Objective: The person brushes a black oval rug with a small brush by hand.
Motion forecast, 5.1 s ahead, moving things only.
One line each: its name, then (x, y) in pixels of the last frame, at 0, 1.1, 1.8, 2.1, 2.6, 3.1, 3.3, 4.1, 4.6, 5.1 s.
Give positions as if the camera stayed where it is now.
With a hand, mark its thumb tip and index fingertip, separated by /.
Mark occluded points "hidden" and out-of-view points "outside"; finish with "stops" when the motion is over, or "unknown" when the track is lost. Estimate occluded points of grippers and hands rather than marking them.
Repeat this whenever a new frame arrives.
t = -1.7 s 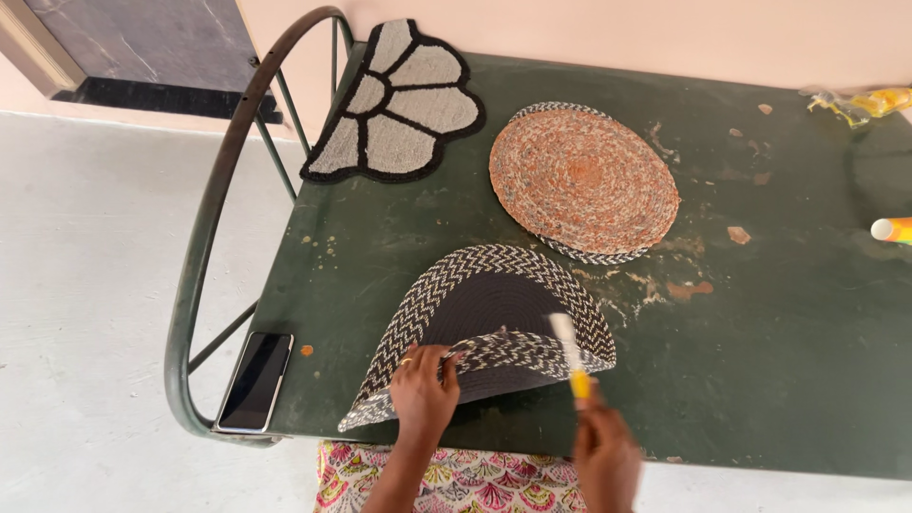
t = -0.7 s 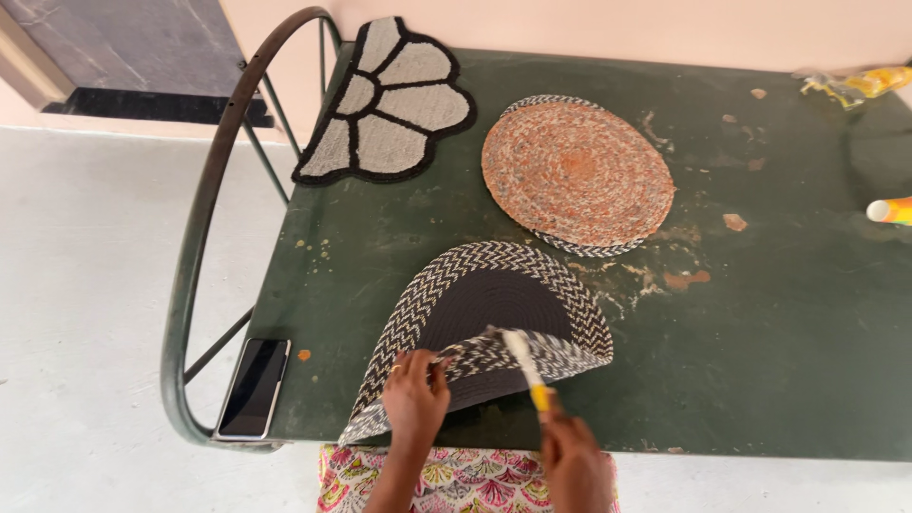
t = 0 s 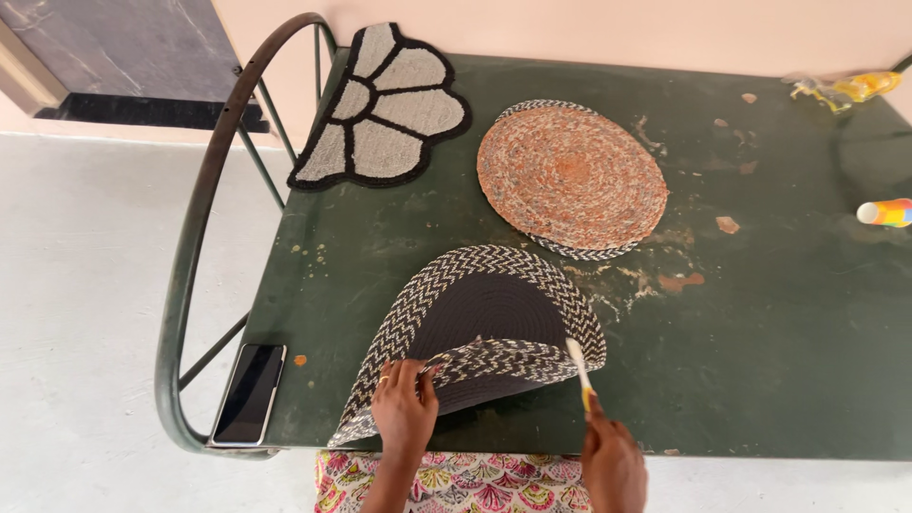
yellow and white toothbrush: (587, 389) (526, 383) (506, 391) (585, 425) (521, 396) (591, 392) (590, 353) (574, 382) (530, 318) (478, 385)
left hand: (427, 365)/(423, 370) (416, 364)/(412, 368) (418, 370)/(413, 374) (416, 368)/(411, 373) (414, 367)/(411, 369) (405, 363)/(400, 363) (390, 359)/(386, 357) (376, 333)/(370, 311) (436, 357)/(422, 338) (422, 353)/(417, 347)
right hand: (591, 426)/(592, 399) (529, 424)/(530, 390) (511, 432)/(511, 403) (580, 446)/(580, 424) (524, 433)/(524, 406) (586, 413)/(584, 405) (564, 378)/(584, 359) (558, 391)/(568, 389) (528, 331)/(533, 324) (483, 409)/(471, 404)

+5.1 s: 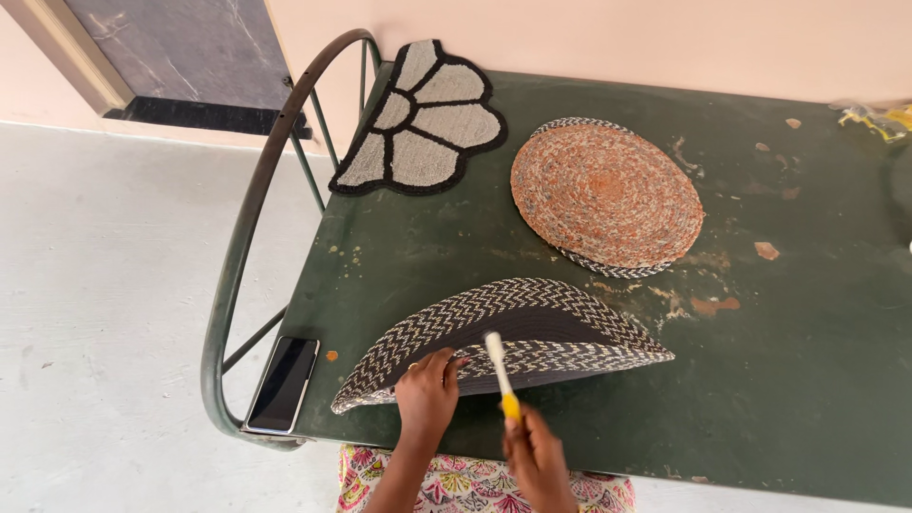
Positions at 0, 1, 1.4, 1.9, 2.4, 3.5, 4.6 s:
yellow and white toothbrush: (507, 395) (526, 404) (538, 408) (600, 412) (520, 411) (608, 426) (544, 423)
left hand: (454, 359)/(450, 352) (453, 372)/(449, 368) (453, 374)/(450, 370) (457, 377)/(455, 370) (456, 376)/(453, 372) (447, 370)/(444, 367) (455, 383)/(453, 379)
right hand: (512, 419)/(500, 413) (535, 437)/(523, 420) (549, 436)/(534, 422) (597, 437)/(597, 409) (533, 437)/(530, 406) (602, 455)/(605, 427) (551, 457)/(551, 423)

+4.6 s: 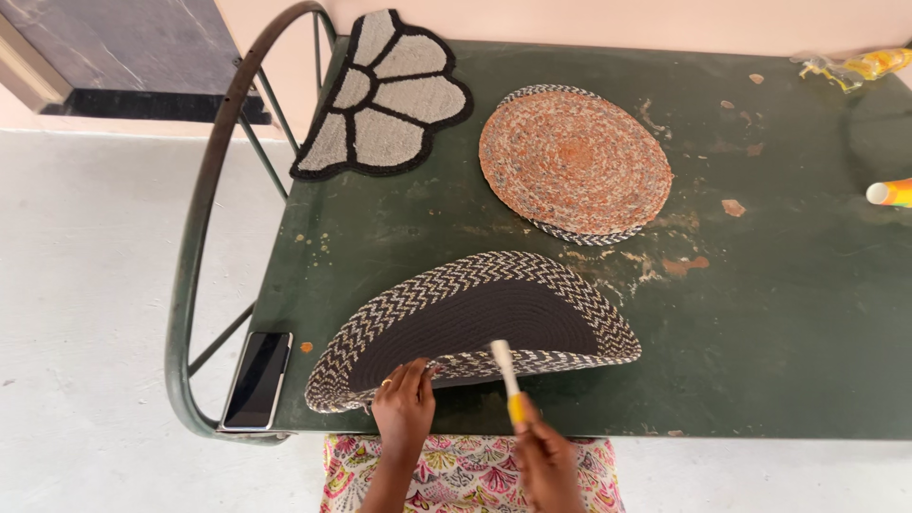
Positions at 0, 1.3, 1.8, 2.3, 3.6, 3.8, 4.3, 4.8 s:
black oval rug with zigzag border: (473, 325) (473, 325) (462, 323) (459, 317) (452, 332) stops
yellow and white toothbrush: (514, 400) (466, 402) (577, 392) (589, 335) (507, 377) (483, 402) (478, 411) (585, 400)
left hand: (424, 369)/(421, 365) (419, 366)/(416, 364) (412, 362)/(408, 361) (384, 356)/(382, 351) (443, 365)/(438, 360) stops
right hand: (523, 433)/(521, 400) (479, 438)/(472, 406) (581, 416)/(583, 390) (572, 363)/(585, 346) (516, 405)/(504, 413) (492, 425)/(482, 438) (488, 435)/(472, 436) (574, 425)/(556, 418)

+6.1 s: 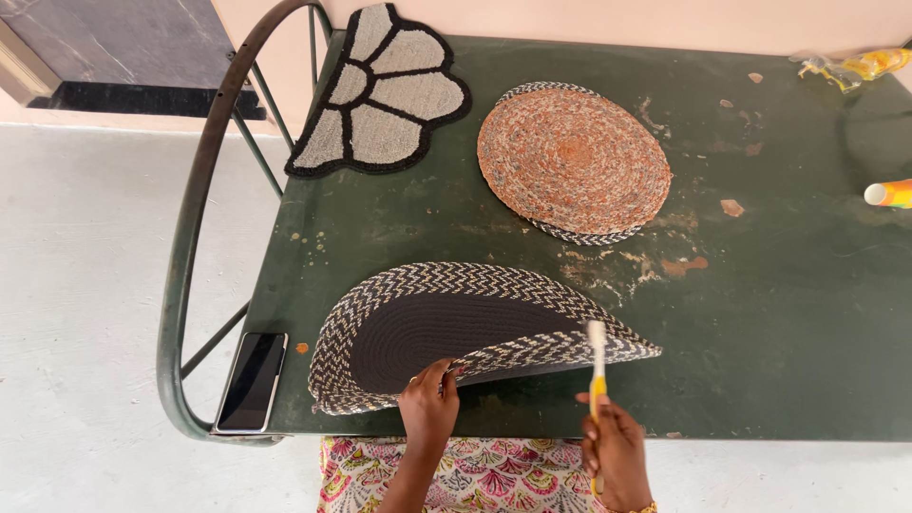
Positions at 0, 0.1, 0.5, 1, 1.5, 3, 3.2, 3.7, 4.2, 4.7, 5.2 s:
black oval rug with zigzag border: (459, 329) (460, 330) (465, 329) (462, 329) (457, 324) (453, 300) (445, 300) (444, 315) (449, 316) (452, 317) (443, 315)
yellow and white toothbrush: (598, 386) (610, 390) (524, 395) (606, 388) (628, 387) (636, 330) (615, 324) (597, 320) (536, 386) (495, 401) (529, 404)
left hand: (449, 369)/(448, 363) (449, 369)/(448, 362) (447, 369)/(445, 363) (445, 367)/(444, 362) (431, 363)/(426, 358) (397, 335)/(394, 323) (419, 353)/(397, 320) (456, 361)/(449, 357) (464, 365)/(457, 362) (467, 369)/(460, 368) (461, 363)/(455, 362)
right hand: (599, 404)/(574, 401) (601, 407)/(578, 403) (531, 419)/(512, 421) (607, 408)/(579, 403) (637, 402)/(609, 399) (610, 345)/(623, 338) (586, 337)/(601, 332) (575, 349)/(578, 349) (540, 412)/(533, 407) (510, 434)/(502, 421) (535, 435)/(525, 426)

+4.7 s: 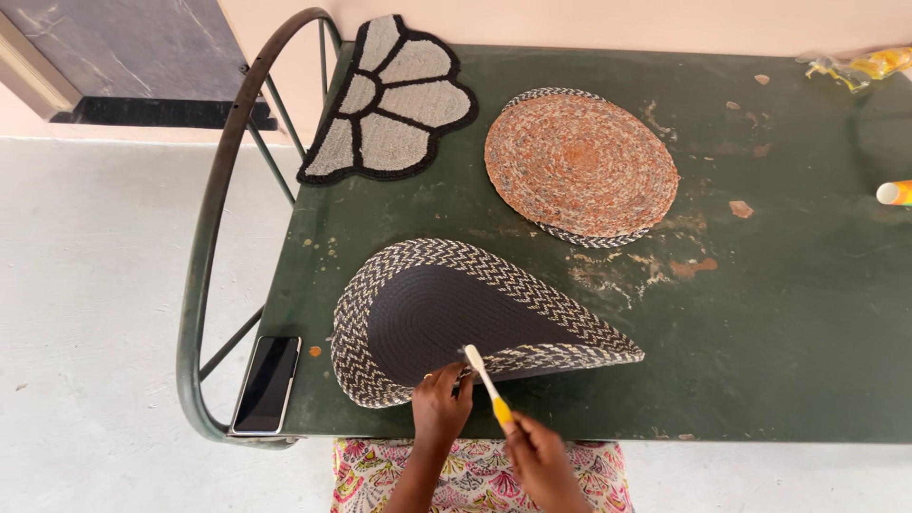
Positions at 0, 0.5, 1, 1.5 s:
yellow and white toothbrush: (497, 402) (531, 404) (601, 395) (540, 378)
left hand: (469, 370)/(463, 369) (463, 365)/(457, 363) (459, 367)/(452, 365) (431, 352)/(432, 354)
right hand: (512, 433)/(504, 421) (537, 434)/(527, 426) (604, 426)/(595, 409) (553, 402)/(537, 386)

